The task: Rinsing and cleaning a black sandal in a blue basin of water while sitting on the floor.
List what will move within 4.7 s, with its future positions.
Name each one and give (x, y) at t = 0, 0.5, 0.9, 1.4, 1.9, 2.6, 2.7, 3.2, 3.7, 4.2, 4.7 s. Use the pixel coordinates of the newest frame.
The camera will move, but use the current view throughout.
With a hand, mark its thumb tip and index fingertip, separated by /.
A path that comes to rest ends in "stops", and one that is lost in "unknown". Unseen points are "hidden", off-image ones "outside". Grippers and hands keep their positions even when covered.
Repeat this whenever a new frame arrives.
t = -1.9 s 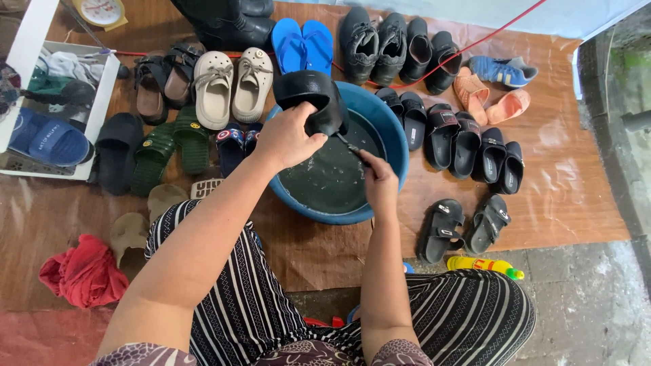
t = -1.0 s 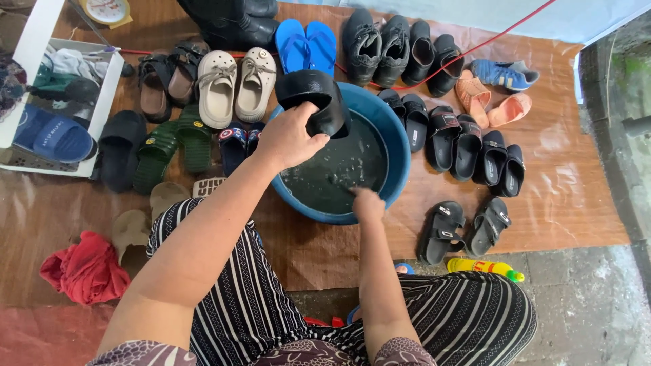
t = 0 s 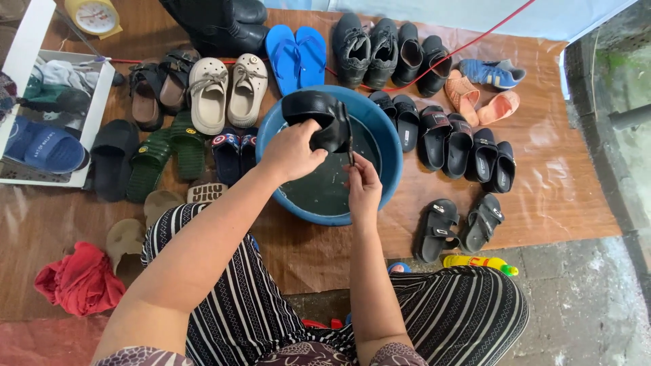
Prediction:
black slide sandal: (316, 116) (310, 114) (312, 112) (309, 113) (306, 107) (306, 104) (305, 106) (297, 100) (302, 104) (311, 119) (308, 111)
dark toothbrush: (350, 146) (339, 133) (361, 147) (353, 156) (349, 155) (341, 177) (337, 188) (332, 153) (365, 156) (345, 139) (349, 157)
left hand: (322, 153)/(317, 131) (317, 147)/(313, 127) (316, 145)/(312, 125) (315, 148)/(309, 125) (312, 138)/(304, 118) (312, 136)/(305, 118) (311, 137)/(303, 119) (311, 130)/(299, 110) (313, 136)/(302, 116) (318, 152)/(311, 133) (318, 143)/(311, 125)
right hand: (354, 168)/(352, 155) (346, 170)/(346, 155) (363, 177)/(362, 164) (359, 181)/(359, 171) (351, 183)/(353, 174) (349, 195)/(349, 187) (345, 201)/(344, 200) (349, 181)/(343, 164) (376, 179)/(374, 163) (355, 172)/(354, 156) (352, 184)/(351, 173)

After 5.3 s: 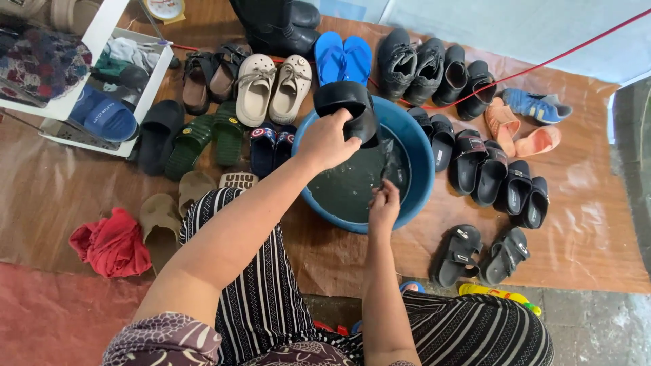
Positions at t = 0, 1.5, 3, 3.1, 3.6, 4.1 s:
black slide sandal: (347, 109) (345, 103) (348, 125) (348, 126) (351, 121) (349, 118)
dark toothbrush: (388, 165) (341, 192) (367, 146) (372, 144) stops
left hand: (355, 140)/(349, 121) (343, 122)/(337, 113) (343, 143)/(343, 131) stops
right hand: (383, 193)/(383, 181) (357, 210)/(351, 200) (372, 180)/(373, 163) stops

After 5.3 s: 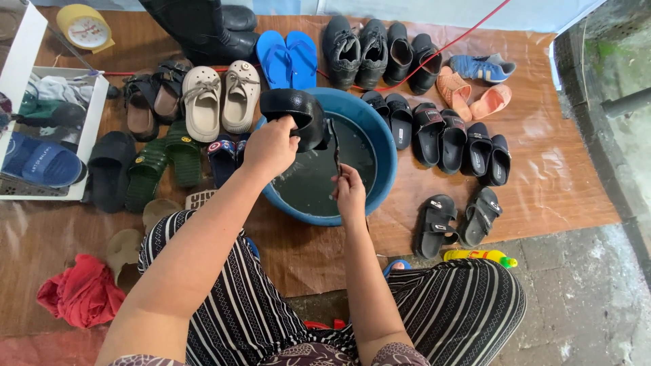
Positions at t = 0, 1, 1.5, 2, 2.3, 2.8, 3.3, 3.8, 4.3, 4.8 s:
dark toothbrush: (336, 147) (325, 138) (343, 145) (343, 140) (336, 148) (334, 177) (320, 140) (327, 144) (328, 183) (317, 136)
right hand: (344, 178)/(338, 166) (334, 174)/(331, 157) (352, 177)/(347, 163) (348, 175)/(344, 160) (339, 179)/(337, 167) (341, 189)/(336, 180) (327, 172)/(322, 159) (330, 173)/(328, 160) (337, 194)/(333, 187) (330, 169)/(324, 155)

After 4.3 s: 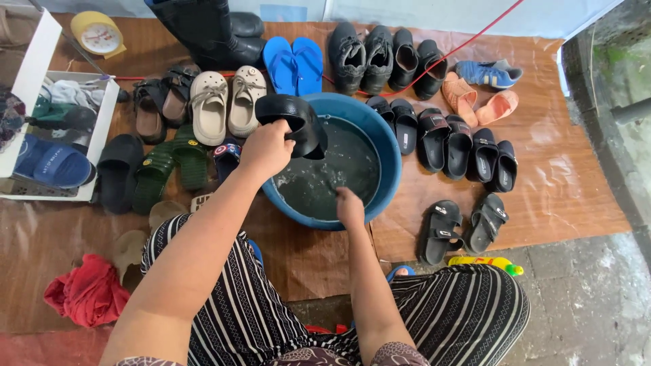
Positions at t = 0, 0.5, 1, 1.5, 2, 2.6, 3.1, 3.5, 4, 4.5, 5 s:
black slide sandal: (292, 123) (300, 129) (293, 119) (293, 125) (309, 136) (329, 157) (338, 157) (342, 157) (346, 157) (342, 161) (343, 161)
dark toothbrush: (332, 186) (321, 140) (336, 141) (334, 139) (308, 129) (348, 170) (343, 157) (343, 163) (344, 163) (341, 169) (340, 142)
left hand: (289, 140)/(286, 135) (297, 146)/(295, 141) (291, 137)/(287, 131) (317, 151)/(300, 137) (321, 151)/(315, 145) (321, 178)/(319, 173) (315, 171)/(316, 167) (317, 170)/(315, 172) (322, 169)/(323, 164) (321, 171)/(322, 166) (314, 157)/(313, 153)
right hand: (340, 198)/(336, 191) (334, 172)/(328, 159) (341, 176)/(340, 163) (337, 176)/(339, 161) (327, 178)/(331, 159) (328, 187)/(335, 169) (332, 179)/(340, 178) (337, 177)/(344, 177) (341, 175)/(347, 175) (334, 181)/(340, 180) (342, 176)/(347, 176)

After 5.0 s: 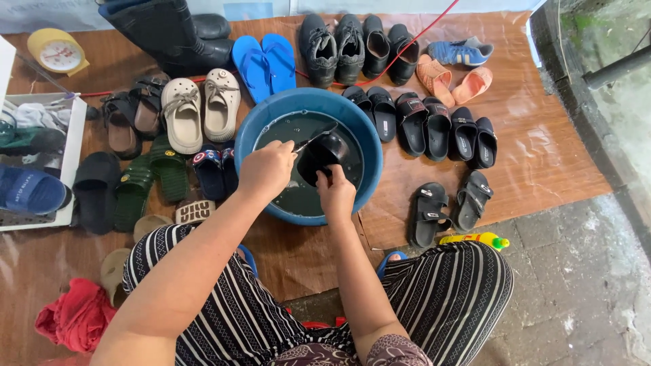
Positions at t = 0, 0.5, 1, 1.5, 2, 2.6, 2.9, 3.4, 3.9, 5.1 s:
black slide sandal: (321, 157) (331, 145) (336, 144) (345, 146) (346, 151) (340, 147) (348, 147) (347, 146) (342, 153) (329, 151)
dark toothbrush: (314, 138) (323, 136) (325, 142) (299, 149) (276, 156) (322, 149) (305, 144) (285, 168) hidden (341, 157)
left hand: (289, 156)/(289, 151) (302, 156)/(302, 149) (306, 160)/(306, 154) (284, 182)/(280, 188) (262, 170)/(263, 174) (309, 172)/(308, 155) (289, 170)/(287, 157) (273, 180)/(272, 182) (278, 186)/(278, 193) (316, 181)/(319, 167)
right hand: (322, 172)/(327, 171) (332, 168)/(338, 167) (345, 167)/(350, 172) (352, 170)/(357, 176) (350, 170)/(351, 172) (346, 170)/(350, 172) (355, 169)/(360, 173) (354, 168)/(358, 174) (348, 169)/(348, 173) (333, 171)/(332, 170)

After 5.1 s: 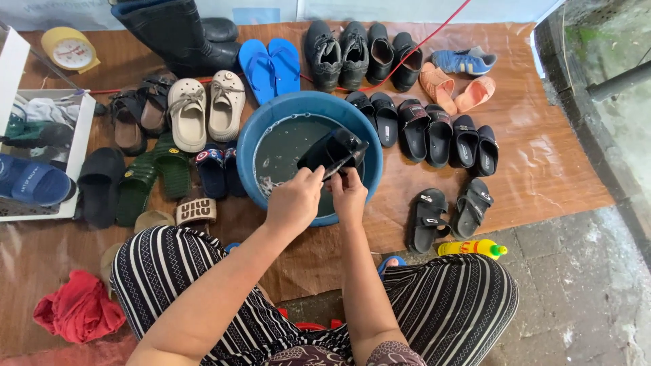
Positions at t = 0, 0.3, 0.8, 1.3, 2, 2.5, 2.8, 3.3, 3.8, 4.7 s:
black slide sandal: (333, 154) (336, 151) (340, 152) (347, 152) (352, 150) (352, 150) (346, 155) (346, 154) (347, 153) (357, 150)
dark toothbrush: (345, 160) (318, 149) (314, 147) (307, 150) (308, 143) (309, 138) (310, 134) (330, 139) (328, 148) (321, 146)
left hand: (320, 182)/(323, 168) (302, 169)/(303, 157) (299, 169)/(299, 159) (295, 171)/(292, 162) (284, 182)/(280, 189) (273, 176)/(274, 188) (292, 154)/(293, 149) (308, 161)/(310, 156) (310, 165)/(311, 162) (306, 168)/(305, 166)
right hand: (336, 173)/(335, 172) (343, 171)/(342, 172) (352, 172)/(351, 176) (357, 172)/(356, 177) (367, 171)/(367, 177) (364, 170)/(362, 178) (352, 170)/(351, 174) (350, 172)/(349, 175) (356, 172)/(354, 176) (371, 172)/(371, 178)

